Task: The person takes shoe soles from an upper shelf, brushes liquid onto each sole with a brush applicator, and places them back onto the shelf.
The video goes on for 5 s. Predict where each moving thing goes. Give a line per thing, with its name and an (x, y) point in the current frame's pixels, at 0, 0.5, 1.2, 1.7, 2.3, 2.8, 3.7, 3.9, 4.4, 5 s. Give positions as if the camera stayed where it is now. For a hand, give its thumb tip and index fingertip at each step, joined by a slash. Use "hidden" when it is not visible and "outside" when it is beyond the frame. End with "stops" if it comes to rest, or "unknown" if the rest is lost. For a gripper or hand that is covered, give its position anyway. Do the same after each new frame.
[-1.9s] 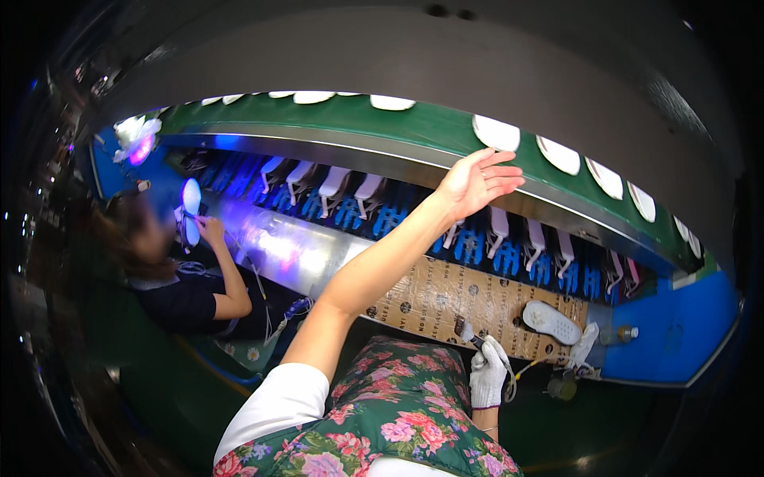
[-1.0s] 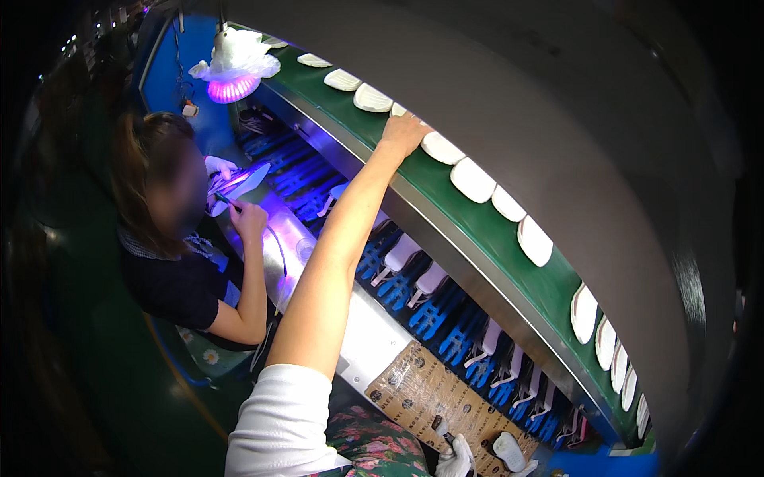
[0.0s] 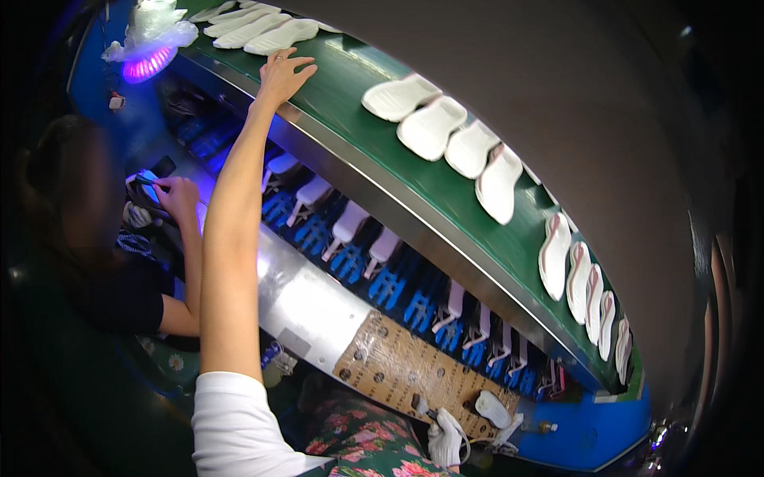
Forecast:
brush applicator with hose: (431, 414) (428, 413) (430, 409) (433, 393) (443, 397) (457, 408) (437, 414) (447, 414) (405, 424) (403, 430)
white sole with pink trim: (499, 182) (499, 194) (403, 112) (414, 174) (381, 408) (422, 410) (417, 412) (406, 408) (402, 386) (406, 360)
white sole with pink trim: (473, 148) (473, 148) (370, 91) (390, 100) stops
white sole with pink trim: (432, 126) (432, 126) (333, 77) (346, 81) (346, 81) (346, 81) hidden hidden hidden hidden
white sole with pink trim: (401, 97) (401, 97) (314, 58) (324, 60) (324, 60) (324, 60) hidden hidden hidden hidden
left hand: (318, 70)/(314, 62) (509, 221)/(511, 197) (419, 131)/(419, 110) (380, 200)/(373, 180) (379, 342)/(393, 343) (380, 376)/(438, 400) (380, 383)/(423, 381) (368, 377)/(414, 373) (355, 354)/(418, 378) (355, 325)/(424, 349)
right hand: (442, 416)/(444, 410) (438, 415)/(439, 408) (441, 412)/(441, 405) (447, 396)/(445, 387) (456, 403)/(458, 392) (462, 416)/(467, 407) (437, 434)/(442, 425) (441, 433)/(447, 425) (404, 443)/(409, 438) (396, 440)/(398, 437)

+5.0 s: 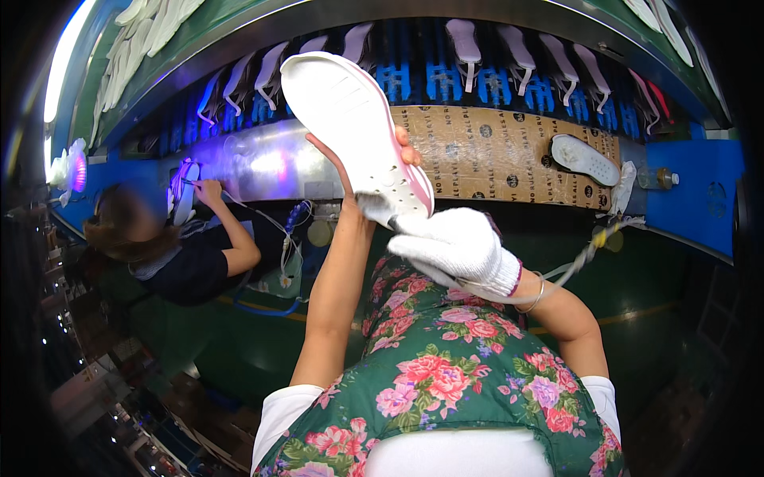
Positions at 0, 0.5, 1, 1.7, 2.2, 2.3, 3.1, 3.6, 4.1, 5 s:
brush applicator with hose: (412, 229) (404, 228) (410, 211) (406, 214) (413, 196) (405, 209) (457, 152) (428, 175) (424, 135) (411, 157)
white sole with pink trim: (358, 137) (386, 123) (428, 137) (435, 174) (431, 167) (429, 162) (428, 160) (414, 158) (411, 155) (423, 137)
left hand: (301, 140)/(385, 112) (326, 108)/(419, 105) (383, 98)/(452, 123) (464, 140)/(443, 154) (461, 137)/(441, 145) (464, 130)/(442, 145) (410, 141)/(441, 136) (356, 180)/(411, 144) (374, 174)/(431, 138) (384, 166)/(454, 133)
right hand: (413, 247)/(401, 242) (422, 253)/(407, 241) (425, 245)/(408, 234) (422, 231)/(412, 218) (428, 213)/(421, 204) (423, 227)/(414, 219) (470, 161)/(466, 145) (444, 195)/(440, 176) (443, 188)/(432, 158) (415, 186)/(444, 146)

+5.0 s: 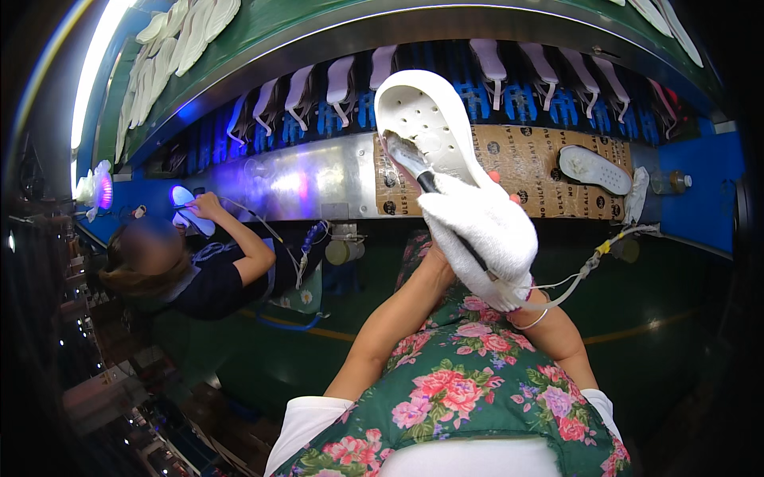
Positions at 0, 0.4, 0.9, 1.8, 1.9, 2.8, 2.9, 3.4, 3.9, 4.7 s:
brush applicator with hose: (427, 182) (424, 185) (436, 188) (437, 230) (433, 240) (437, 244) (429, 263) (432, 242) (458, 209) (501, 198)
white sole with pink trim: (439, 161) (435, 159) (430, 150) (407, 146) (407, 145) (471, 155) (476, 161) (476, 151) (443, 152) (335, 15)
left hand: (401, 192)/(470, 156) (404, 188)/(466, 153) (392, 181)/(466, 143) (358, 169)/(443, 134) (354, 170)/(437, 131) (382, 141)/(460, 143) (375, 151)/(464, 147) (386, 129)/(464, 139) (384, 149)/(441, 137) (261, 46)/outside
right hand: (432, 212)/(460, 171) (437, 208)/(464, 163) (453, 226)/(446, 200) (451, 255)/(443, 243) (449, 261)/(441, 250) (452, 269)/(441, 259) (445, 290)/(434, 281) (452, 256)/(446, 246) (474, 218)/(468, 203) (514, 201)/(513, 188)

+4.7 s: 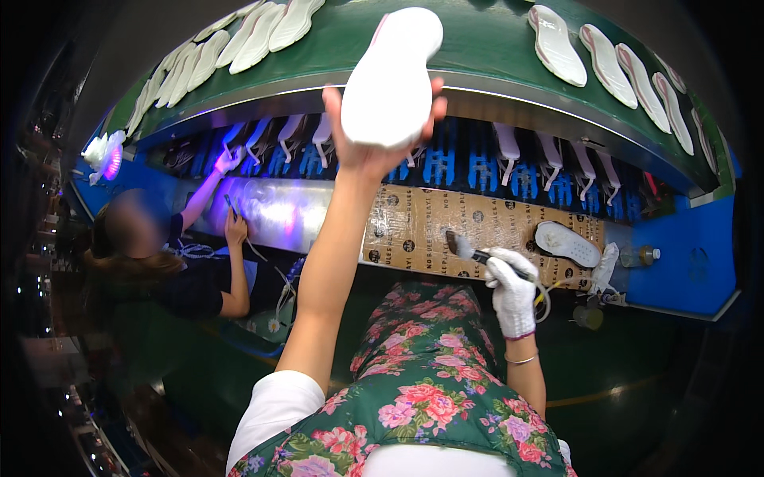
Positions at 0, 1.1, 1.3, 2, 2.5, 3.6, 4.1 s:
brush applicator with hose: (481, 256) (440, 258) (438, 257) (460, 247) (418, 255) (385, 242) (357, 283)
white sole with pink trim: (392, 79) (422, 30) (422, 30) (422, 30) (422, 30) hidden hidden
white sole with pink trim: (295, 21) (297, 41) (288, 47) (345, 275) (415, 281) (372, 247) (342, 222)
left hand: (324, 83)/(411, 60) (287, 68)/(288, 66) (277, 83)/(278, 80) (283, 221)/(294, 215) (363, 265)/(442, 270) (328, 243)/(384, 218) (309, 228)/(383, 232)
right hand: (492, 259)/(493, 249) (448, 257)/(449, 248) (448, 255)/(448, 246) (473, 250)/(472, 237) (434, 269)/(434, 254) (398, 272)/(388, 252) (374, 307)/(357, 297)

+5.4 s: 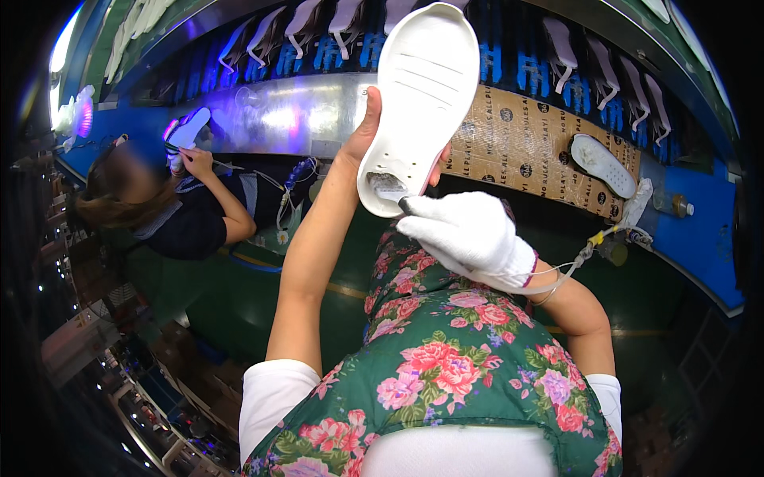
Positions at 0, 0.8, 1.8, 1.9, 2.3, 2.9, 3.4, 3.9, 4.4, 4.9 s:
brush applicator with hose: (407, 204) (412, 198) (411, 199) (437, 175) (462, 138) (459, 163) (453, 111) (438, 141) (447, 139) (426, 181)
white sole with pink trim: (418, 110) (450, 163) (443, 136) (440, 128) (442, 147) (427, 136) (445, 142) (441, 125) (425, 111) (404, 95)
left hand: (354, 82)/(453, 101) (475, 127)/(460, 145) (470, 98)/(459, 119) (444, 75)/(471, 114) (436, 131)/(466, 132) (374, 160)/(449, 121) (406, 158)/(466, 136) (407, 141)/(467, 121) (385, 129)/(462, 109) (369, 114)/(454, 98)
right hand: (423, 235)/(406, 223) (430, 221)/(420, 211) (431, 216)/(424, 201) (455, 186)/(450, 171) (477, 150)/(474, 135) (474, 191)/(473, 170) (464, 184)/(454, 134) (452, 175)/(457, 148) (456, 177)/(453, 157) (445, 201)/(438, 187)

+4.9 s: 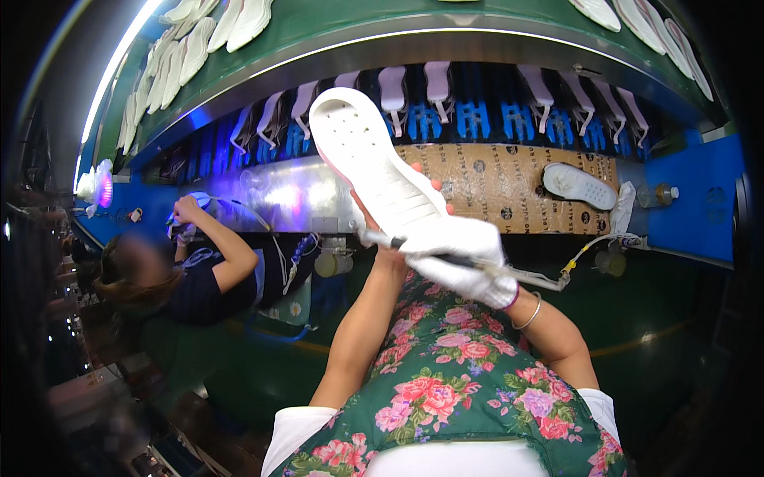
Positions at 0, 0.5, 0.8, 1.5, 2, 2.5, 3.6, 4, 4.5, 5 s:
brush applicator with hose: (399, 243) (410, 240) (408, 244) (409, 250) (402, 252) (455, 150) (483, 236) (466, 226) (459, 231) (457, 219)
white sole with pink trim: (377, 171) (380, 163) (394, 161) (437, 170) (417, 161) (413, 197) (339, 145) outside outside outside
white sole with pink trim: (250, 21) (250, 21) (250, 21) (250, 21) (250, 21) (250, 21) (250, 21) (250, 21) (250, 21) (224, 60)
left hand: (350, 191)/(419, 165) (339, 187)/(423, 167) (336, 177)/(418, 158) (352, 159)/(438, 157) (349, 157)/(423, 144) (373, 180)/(435, 174) (270, 175)/(379, 121) (359, 8)/outside (312, 18)/(343, 7) (223, 94)/(203, 98)
right hand: (418, 258)/(408, 247) (426, 261)/(415, 255) (421, 262)/(412, 256) (426, 266)/(420, 256) (418, 265)/(414, 251) (469, 158)/(465, 145) (499, 237)/(494, 222) (481, 227)/(479, 214) (471, 230)/(470, 220) (468, 218)/(467, 208)

